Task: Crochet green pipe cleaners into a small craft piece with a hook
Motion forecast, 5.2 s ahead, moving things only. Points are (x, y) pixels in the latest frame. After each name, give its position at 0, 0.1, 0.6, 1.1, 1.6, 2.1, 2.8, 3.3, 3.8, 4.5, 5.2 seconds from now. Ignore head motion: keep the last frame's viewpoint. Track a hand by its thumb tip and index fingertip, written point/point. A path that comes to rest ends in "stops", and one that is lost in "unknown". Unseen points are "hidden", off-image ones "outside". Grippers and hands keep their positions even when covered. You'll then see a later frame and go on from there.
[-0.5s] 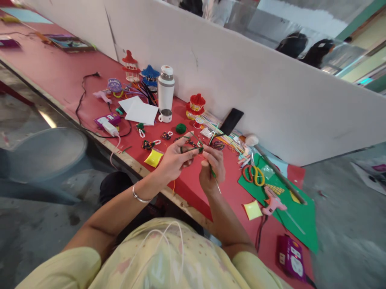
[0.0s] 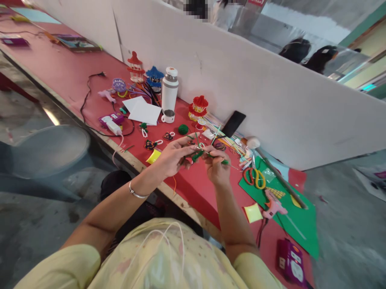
green-handled crochet hook: (222, 161) (221, 162) (223, 161) (226, 157) (226, 156) (215, 168) (211, 170) (214, 166) (224, 167) (222, 163) (212, 164)
small green crochet piece: (197, 155) (196, 155) (197, 158) (198, 160) (198, 156) (196, 151) (199, 147) (198, 150) (197, 151) (201, 149) (201, 145)
left hand: (197, 147)/(198, 133) (198, 147)/(199, 134) (200, 156)/(198, 137) (200, 161)/(201, 142) (195, 158)/(199, 139) (196, 153)/(194, 135) (200, 148)/(190, 129) (199, 151)/(198, 136) (197, 154)/(196, 136) (205, 153)/(202, 135) (202, 144)/(196, 130)
right hand: (216, 159)/(207, 155) (214, 160)/(206, 156) (215, 162)/(205, 158) (222, 159)/(211, 161) (219, 157)/(209, 158) (203, 166)/(198, 160) (199, 161)/(200, 152) (200, 166)/(200, 156) (207, 168)/(202, 160) (211, 162)/(203, 153) (204, 159)/(203, 146)

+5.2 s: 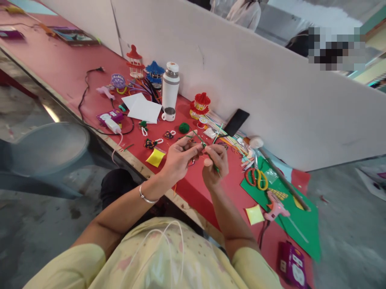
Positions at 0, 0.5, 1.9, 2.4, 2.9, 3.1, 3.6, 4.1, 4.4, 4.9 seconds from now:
green-handled crochet hook: (215, 167) (222, 164) (231, 171) (236, 175) (237, 176) (233, 182) (237, 177) (230, 180) (233, 169) (230, 167)
small green crochet piece: (203, 146) (202, 149) (198, 152) (198, 158) (201, 157) (200, 156) (198, 160) stops
left hand: (205, 146)/(198, 131) (201, 148)/(200, 142) (199, 154)/(201, 142) (197, 161)/(204, 150) (203, 161)/(206, 148) (200, 160)/(207, 148) (198, 164)/(207, 154) (194, 162)/(204, 153) (197, 163)/(209, 156) (195, 165)/(208, 157)
right hand: (205, 162)/(205, 148) (214, 163)/(207, 151) (212, 176)/(211, 161) (216, 181)/(212, 168) (216, 180)/(214, 166) (208, 180)/(210, 168) (217, 179)/(212, 168) (206, 182)/(201, 177) (223, 166)/(213, 162) (223, 163)/(213, 162)

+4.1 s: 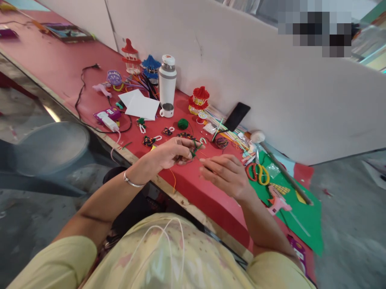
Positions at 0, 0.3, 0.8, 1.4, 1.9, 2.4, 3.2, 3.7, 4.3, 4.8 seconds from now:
green-handled crochet hook: (228, 176) (231, 164) (228, 163) (231, 181) (231, 171) (224, 167) (225, 163) (218, 164) (228, 154) (232, 155)
small green crochet piece: (194, 153) (196, 155) (194, 156) (192, 157) (196, 156) (200, 152) (202, 150) (204, 148) (201, 150) (202, 153)
left hand: (192, 158)/(201, 149) (194, 160)/(206, 152) (192, 162)/(206, 153) (188, 160)/(203, 153) (197, 162)/(206, 154) (203, 156)/(204, 143) (202, 153)/(199, 148) (205, 149)/(203, 138) (199, 151)/(203, 140) (201, 154)/(205, 144)
right hand: (204, 178)/(198, 174) (221, 162)/(211, 159) (221, 158)/(210, 158) (212, 175)/(208, 168) (220, 166)/(212, 164) (210, 164)/(206, 158) (209, 156)/(207, 152) (208, 157)/(205, 149) (222, 152)/(209, 151) (225, 155)/(214, 155)

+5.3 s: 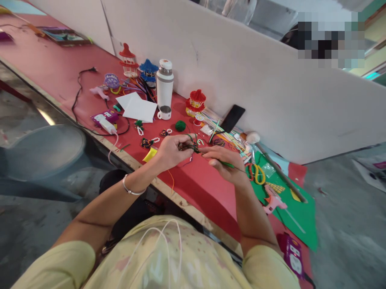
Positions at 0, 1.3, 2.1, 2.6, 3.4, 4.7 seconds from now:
green-handled crochet hook: (226, 164) (222, 165) (202, 168) (201, 166) (206, 166) (220, 172)
small green crochet piece: (196, 149) (194, 148) (193, 141) (191, 139) (193, 143) (193, 148)
left hand: (195, 151)/(198, 140) (193, 152)/(196, 139) (193, 141)/(191, 144) (190, 133)/(189, 134) (193, 142)/(192, 133) (193, 151)/(191, 145)
right hand: (210, 161)/(203, 157) (203, 163)/(199, 158) (192, 156)/(190, 148) (190, 154)/(187, 147) (192, 155)/(191, 150) (201, 166)/(197, 163)

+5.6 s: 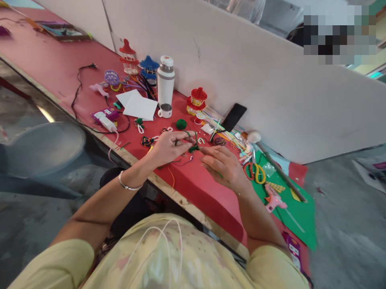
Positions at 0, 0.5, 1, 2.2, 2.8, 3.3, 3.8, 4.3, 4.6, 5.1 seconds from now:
green-handled crochet hook: (220, 174) (217, 172) (217, 173) (208, 164) (217, 165) (222, 169) (224, 172) (231, 168) (226, 160) (219, 162)
left hand: (192, 147)/(192, 146) (189, 147)/(190, 149) (194, 148)/(195, 145) (199, 144)/(195, 142) (196, 145)/(194, 138) (193, 148)/(194, 142) (193, 152)/(194, 147) (195, 151)/(196, 146) (198, 152)/(199, 148) (197, 143)/(195, 138)
right hand: (203, 165)/(199, 162) (202, 164)/(196, 161) (202, 164)/(196, 162) (195, 153)/(194, 146) (199, 161)/(201, 151) (202, 166)/(202, 156) (205, 169)/(203, 159) (212, 164)/(208, 159) (217, 157)/(207, 156) (206, 154)/(202, 148)

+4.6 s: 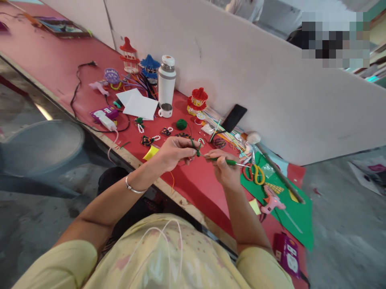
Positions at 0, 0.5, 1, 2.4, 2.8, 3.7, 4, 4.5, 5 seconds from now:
green-handled crochet hook: (227, 161) (220, 164) (213, 162) (222, 172) (220, 171) (232, 172) (226, 164) (224, 169) (219, 170)
small green crochet piece: (198, 153) (199, 146) (195, 140) (199, 148) (199, 149) (196, 157) (201, 158) (202, 156) (200, 155)
left hand: (200, 153)/(200, 149) (199, 144)/(196, 139) (196, 143)/(196, 139) (200, 148)/(200, 142) (200, 150)/(200, 145) (195, 160)/(197, 156) (203, 160)/(204, 155) (200, 152)/(200, 154) (201, 152)/(201, 142)
right hand: (218, 159)/(208, 157) (207, 155)/(203, 149) (198, 154)/(198, 146) (203, 168)/(205, 157) (201, 167)/(203, 157) (214, 173)/(209, 167) (221, 163)/(209, 159) (209, 162)/(208, 156) (204, 161)/(205, 154)

